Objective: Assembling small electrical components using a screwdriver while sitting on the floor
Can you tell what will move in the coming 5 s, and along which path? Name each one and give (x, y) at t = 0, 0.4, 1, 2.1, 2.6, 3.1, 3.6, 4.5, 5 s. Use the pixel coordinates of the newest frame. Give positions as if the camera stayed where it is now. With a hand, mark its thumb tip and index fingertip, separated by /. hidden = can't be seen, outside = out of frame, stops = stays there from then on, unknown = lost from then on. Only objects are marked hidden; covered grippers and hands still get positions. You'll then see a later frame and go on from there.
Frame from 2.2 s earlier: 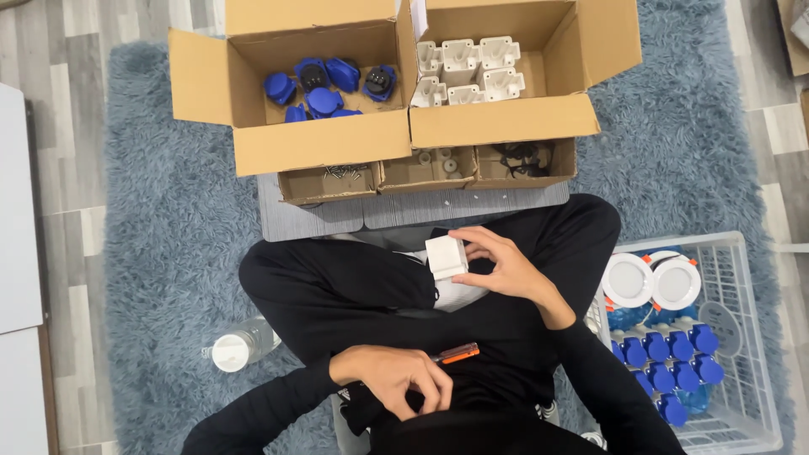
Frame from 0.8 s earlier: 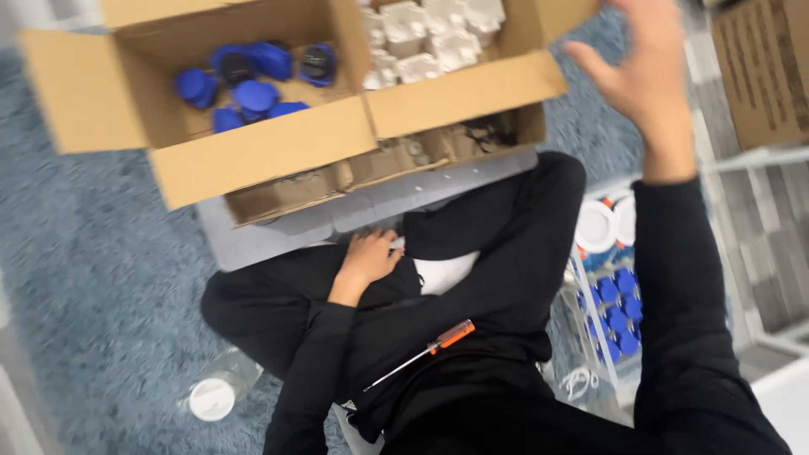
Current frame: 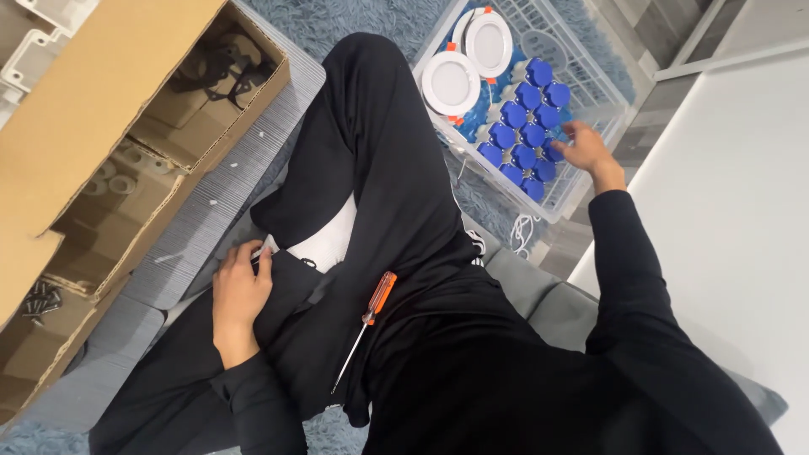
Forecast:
white socket with blue cap: (554, 150) (532, 143) (359, 79) (71, 291) (68, 296) (82, 305) (86, 313) (93, 328) (97, 334)
left hand: (268, 251)/(261, 247) (258, 254)/(252, 250) (242, 271)/(230, 255) (127, 281)/(59, 283) (104, 292)/(80, 275) (123, 273)/(100, 294) (129, 288)/(108, 285) (122, 290)/(104, 297) (127, 314)/(102, 292)
right hand: (553, 146)/(565, 129) (525, 149)/(529, 136) (435, 50)/(423, 16) (191, 228)/(156, 188) (196, 205)/(170, 173) (152, 283)/(100, 248) (158, 284)/(111, 248) (158, 283)/(114, 251) (163, 282)/(119, 251)

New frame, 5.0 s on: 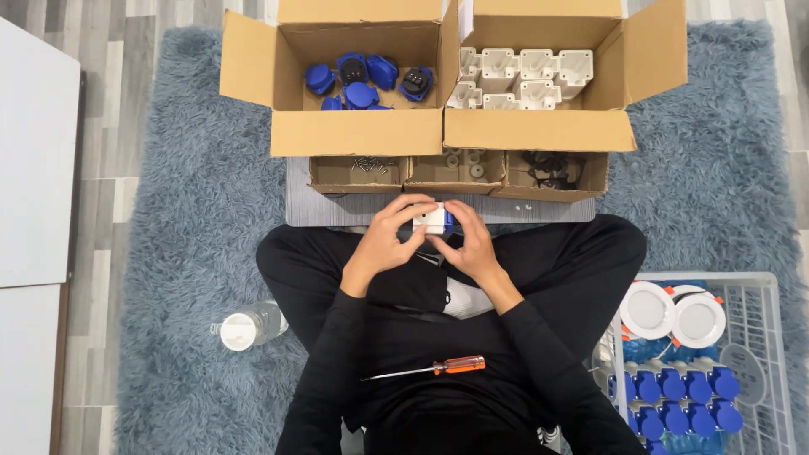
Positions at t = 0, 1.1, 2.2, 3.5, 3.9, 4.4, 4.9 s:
orange-handled screwdriver: (431, 369) (431, 369) (431, 369) (434, 353) (514, 254) (528, 238) (526, 239)
left hand: (424, 227)/(438, 209) (428, 216)/(432, 205) (459, 187)/(441, 186) (445, 223)/(440, 205) (447, 227)/(443, 209) stops
right hand: (429, 234)/(447, 204) (427, 232)/(444, 201) (425, 230)/(441, 200) (466, 354)/(452, 346) (565, 262)/(553, 248) (578, 245)/(568, 234) (572, 237)/(558, 234)

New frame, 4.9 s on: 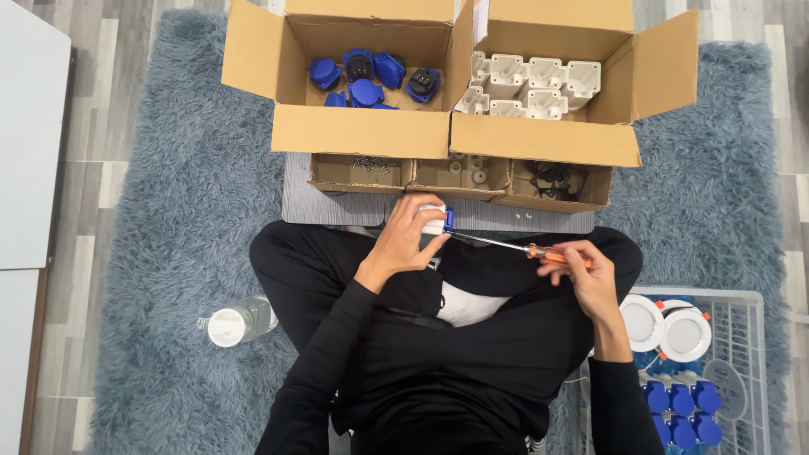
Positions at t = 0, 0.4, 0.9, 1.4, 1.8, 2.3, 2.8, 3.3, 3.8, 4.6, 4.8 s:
orange-handled screwdriver: (525, 249) (522, 247) (518, 249) (517, 248) (519, 243) (520, 245) (529, 245) (535, 246) (537, 244) (532, 231) (533, 237)
left hand: (448, 236)/(445, 217) (445, 235)/(449, 209) (439, 237)/(449, 201) (439, 235)/(450, 204) (439, 237)/(448, 208) (441, 237)/(449, 208) (446, 236)/(451, 206) (452, 231)/(460, 208) (386, 179)/(391, 181) (441, 236)/(453, 205) (438, 236)/(453, 219)
right hand: (571, 248)/(557, 245) (554, 254)/(551, 240) (565, 243)/(554, 238) (562, 237)/(545, 239) (546, 252)/(551, 231) (553, 242)/(548, 231) (563, 252)/(567, 242) (568, 255)/(572, 248) (571, 254)/(572, 245) (583, 241)/(575, 231) (584, 242)/(575, 234)

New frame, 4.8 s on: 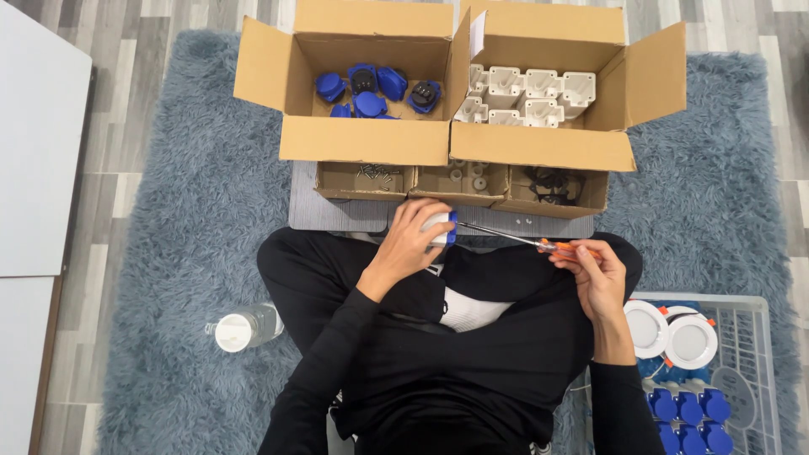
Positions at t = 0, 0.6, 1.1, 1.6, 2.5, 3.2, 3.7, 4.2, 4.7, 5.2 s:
right hand: (584, 249)/(575, 241) (578, 254)/(568, 247) (575, 252)/(564, 246) (573, 251)/(562, 245) (563, 251)/(554, 246) (557, 261)/(559, 248) (562, 256)/(562, 242) (563, 254)/(564, 237) (566, 250)/(565, 239) (570, 248)/(562, 238)

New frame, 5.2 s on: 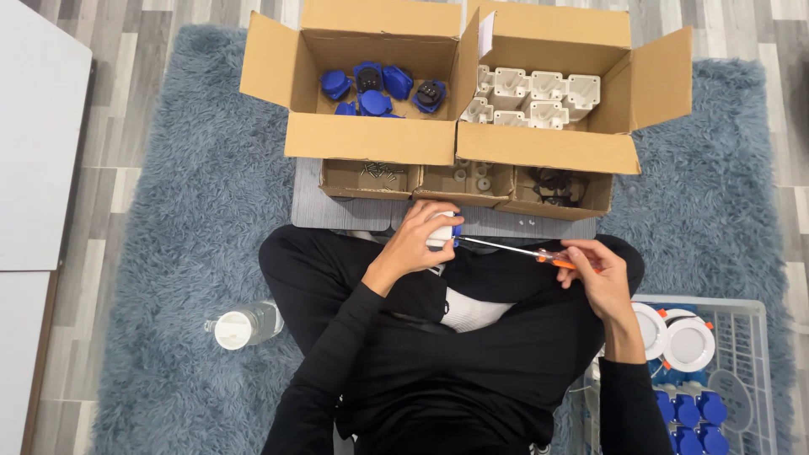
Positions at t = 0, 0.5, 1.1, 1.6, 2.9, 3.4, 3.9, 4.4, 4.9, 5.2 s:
left hand: (453, 244)/(462, 222) (453, 244)/(463, 223) (454, 244)/(463, 223) (454, 243)/(463, 221) (434, 206)/(441, 206) (436, 225)/(436, 221) (455, 242)/(456, 202) (457, 241)/(456, 234) stops

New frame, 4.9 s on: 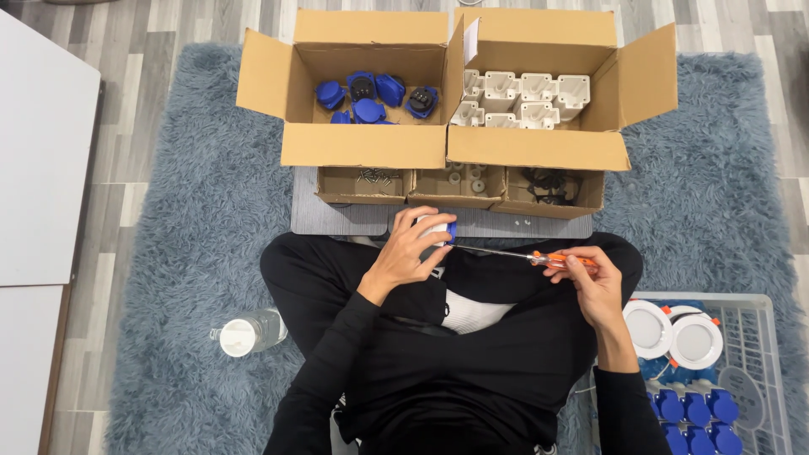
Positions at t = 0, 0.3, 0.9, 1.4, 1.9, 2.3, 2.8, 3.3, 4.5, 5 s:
left hand: (451, 246)/(451, 240) (452, 246)/(450, 240) (451, 246)/(454, 240) (447, 248)/(454, 242) (446, 247)/(454, 242) (450, 245)/(454, 241) (460, 245)/(460, 237) (401, 192)/(388, 193) (450, 248)/(454, 236) (456, 249)/(453, 241)
right hand: (572, 257)/(566, 251) (573, 256)/(567, 248) (552, 266)/(556, 255) (556, 255)/(550, 252) (560, 253)/(554, 243) (567, 254)/(555, 254) (574, 257)/(563, 254) (583, 258)/(570, 254) (579, 256)/(569, 248) (576, 258)/(564, 251)

